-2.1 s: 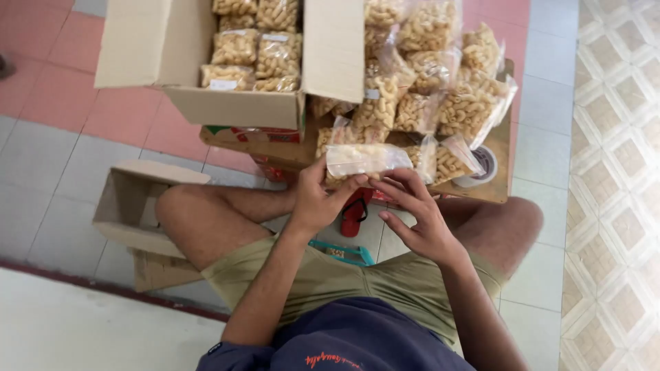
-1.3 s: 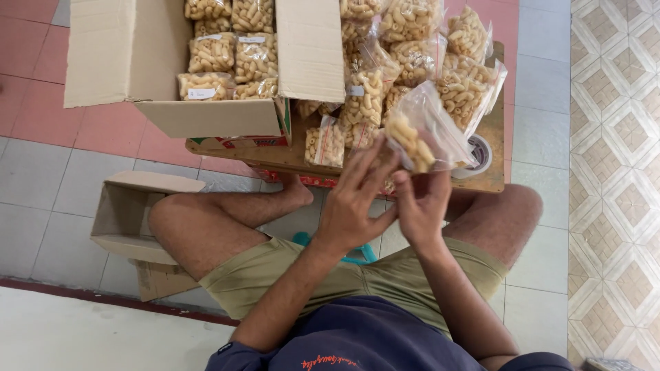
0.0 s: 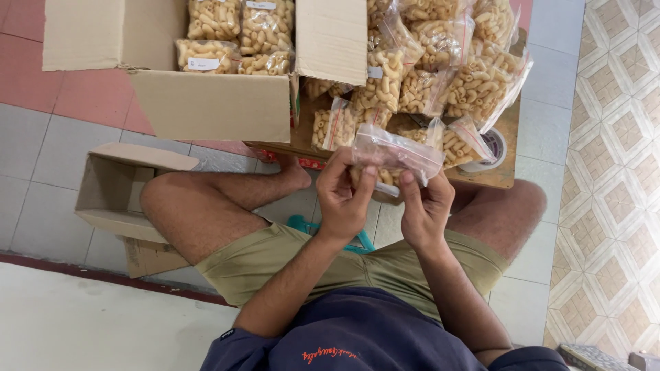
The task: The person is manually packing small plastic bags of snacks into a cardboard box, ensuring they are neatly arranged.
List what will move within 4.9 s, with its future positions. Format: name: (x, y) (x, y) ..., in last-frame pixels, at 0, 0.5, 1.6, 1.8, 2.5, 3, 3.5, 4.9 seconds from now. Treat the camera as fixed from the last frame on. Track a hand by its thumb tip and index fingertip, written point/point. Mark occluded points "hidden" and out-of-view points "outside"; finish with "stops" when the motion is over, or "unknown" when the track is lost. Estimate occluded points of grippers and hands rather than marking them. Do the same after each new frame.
large open cardboard box: (222, 43) (222, 43) (222, 43) (222, 43) (215, 6) (216, 14) (219, 12) (205, 9)
labelled clear snack bag: (394, 163) (377, 191) (411, 188) (404, 168) (413, 49) (251, 52) (264, 68) (256, 56)
labelled clear snack bag: (213, 19) (213, 19) (213, 19) (213, 19) (213, 19) (213, 19) (213, 19) outside
left hand: (371, 168)/(370, 165) (359, 179)/(334, 153) (391, 221)/(393, 172) (374, 181)/(387, 156) (214, 54)/(220, 69) (202, 65)/(224, 76) (205, 67)/(225, 78) (198, 61)/(219, 70)
right hand: (407, 173)/(400, 175) (402, 195)/(387, 176) (413, 191)/(432, 175) (399, 173)/(424, 157) (441, 56)/(440, 46) (251, 59)/(248, 38) (272, 74)/(269, 45) outside

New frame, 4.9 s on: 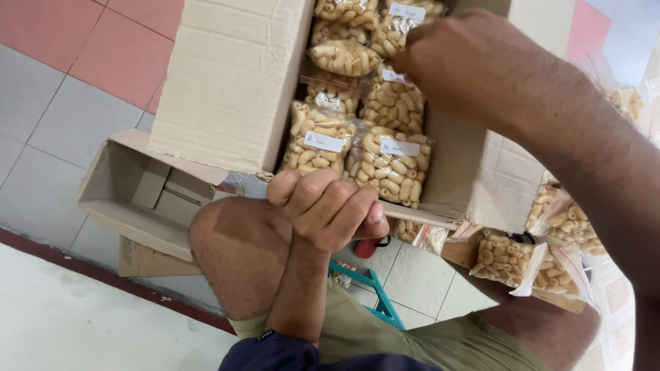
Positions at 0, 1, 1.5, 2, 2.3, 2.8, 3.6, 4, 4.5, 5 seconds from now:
large open cardboard box: (361, 103) (366, 102) (379, 103) (371, 75) (387, 104) (393, 91) (396, 92) (394, 106) stops
labelled clear snack bag: (595, 226) (595, 226) (595, 226) (595, 226) (595, 226) (595, 226) outside (614, 282) (575, 274) (570, 281)
labelled clear snack bag: (344, 57) (341, 84) stops
left hand: (371, 203)/(371, 194) (368, 205)/(367, 192) (376, 202)/(363, 187) (341, 164)/(327, 156) (352, 201)/(335, 188) (352, 201)/(335, 183) (359, 201)/(336, 185) (601, 347)/(615, 300) (600, 317)/(600, 289) (599, 316)/(602, 298)
right hand: (432, 92)/(416, 75) (409, 71)/(376, 58) (503, 223)/(482, 176) outside outside (627, 268)/(635, 252) outside outside (642, 326)/(641, 297) (619, 314)/(613, 298)

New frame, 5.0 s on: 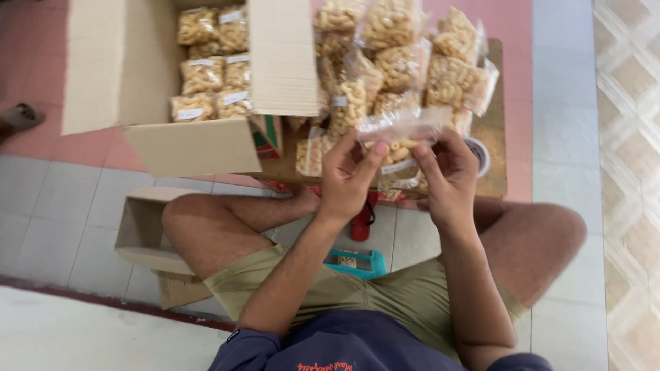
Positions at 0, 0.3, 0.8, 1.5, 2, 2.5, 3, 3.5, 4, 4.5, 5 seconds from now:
labelled clear snack bag: (400, 142) (395, 143) (353, 130) (355, 128) (357, 137) (361, 138) (362, 140) (369, 144) (388, 139) (373, 135) (365, 157)
left hand: (383, 146)/(382, 132) (373, 145)/(370, 140) (329, 132)/(331, 134) (331, 133)/(328, 117) (340, 143)/(335, 130) (349, 151)/(329, 119) (347, 148)/(311, 110) (381, 168)/(347, 95) (374, 169)/(355, 115) (359, 158)/(343, 108) (347, 175)/(334, 149)
right hand: (418, 144)/(417, 136) (406, 140)/(406, 135) (358, 147)/(384, 100) (339, 160)/(348, 127) (348, 165)/(365, 114) (349, 170)/(375, 110) (338, 178)/(362, 121) (357, 168)/(370, 126) (379, 155)/(400, 107) (368, 151)/(404, 95) (359, 185)/(387, 129)

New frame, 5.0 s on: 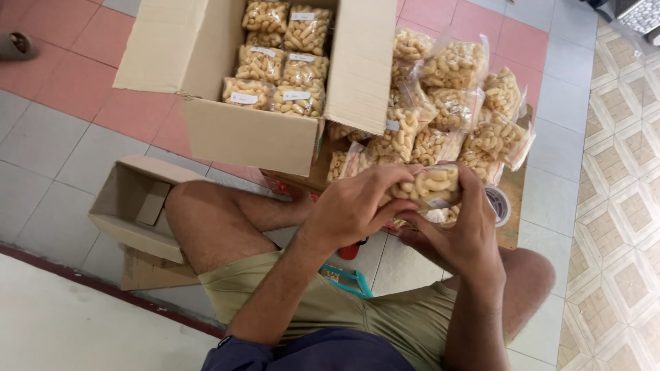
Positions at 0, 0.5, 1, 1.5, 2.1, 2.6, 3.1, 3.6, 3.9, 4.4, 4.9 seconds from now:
large open cardboard box: (273, 60) (268, 53) (263, 39) (262, 41) (257, 42) (262, 41) (275, 50) (273, 65) (273, 56) (291, 34) (291, 34)
labelled clear snack bag: (428, 189) (420, 66) (298, 48) (305, 56) stops
labelled clear snack bag: (399, 130) (399, 130) (399, 130) (399, 130) (399, 130) (399, 130) (399, 130) (403, 129) (434, 134) (434, 117) (425, 153)
left hand: (413, 203)/(411, 176) (292, 95)/(281, 84) (263, 101)/(267, 111) (269, 105)/(270, 111) (268, 103)/(269, 109) (264, 104)/(266, 114) (267, 108)/(259, 112) (259, 107)/(250, 112) (259, 105)/(250, 113) (421, 149)/(410, 111) (426, 175)/(426, 147)
right hand: (407, 213)/(453, 166) (400, 103)/(436, 34) (297, 60)/(298, 32) (303, 64)/(302, 33) (303, 64)/(291, 38) (310, 31)/(297, 2) (457, 119)/(451, 106) (406, 146)/(415, 124) (443, 156)/(458, 148) (450, 155)/(474, 144) (441, 159)/(441, 136)

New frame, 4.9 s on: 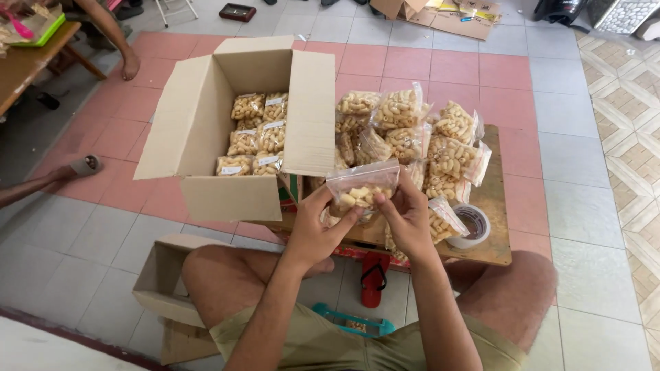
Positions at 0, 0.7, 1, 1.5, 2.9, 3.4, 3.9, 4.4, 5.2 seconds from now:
labelled clear snack bag: (363, 191) (376, 193) (365, 192) (371, 197) (380, 212) (379, 211) (343, 215) (349, 212) (403, 214)
left hand: (363, 208)/(358, 186) (377, 203)/(374, 198) (363, 195)/(361, 186) (365, 197)/(365, 195) (357, 200)/(363, 217) (347, 192)/(351, 216) (313, 188)/(319, 216) (321, 192)/(323, 178) (395, 243)/(377, 190)
right hand: (375, 193)/(373, 174) (380, 201)/(386, 178) (371, 200)/(378, 176) (375, 200)/(382, 185) (405, 195)/(394, 190) (403, 215)/(376, 197) (334, 234)/(339, 198) (335, 231)/(345, 194) (440, 232)/(417, 191)

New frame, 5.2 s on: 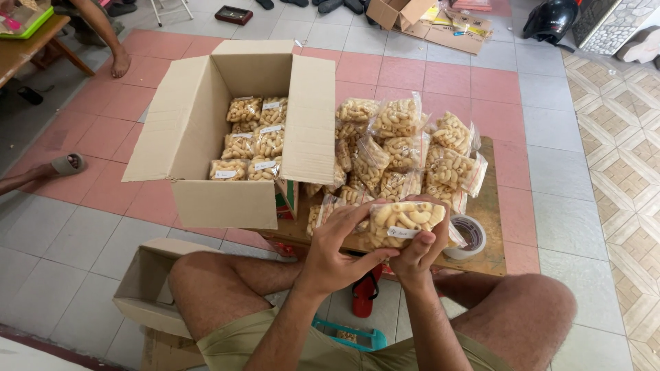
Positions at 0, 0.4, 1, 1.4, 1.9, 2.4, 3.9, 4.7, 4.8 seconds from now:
large open cardboard box: (242, 128) (242, 128) (242, 128) (242, 128) (242, 128) (241, 142) (244, 135) (249, 130) (249, 130)
labelled clear snack bag: (404, 223) (387, 212) (343, 213) (339, 238) (360, 188) (237, 98) (235, 142) stops
left hand: (396, 253)/(378, 198) (372, 238)/(356, 190) (331, 241)/(319, 199) (326, 257)/(316, 220) (249, 185)/(239, 167) (232, 181)/(232, 187) (227, 183)/(228, 186) stops
right hand: (441, 241)/(416, 199) (406, 226)/(398, 182) (350, 233)/(366, 189) (341, 258)/(336, 220) (360, 206)/(369, 164) (237, 106)/(240, 88) (261, 146)/(259, 124) (459, 201)/(438, 227) (463, 202)/(441, 232)

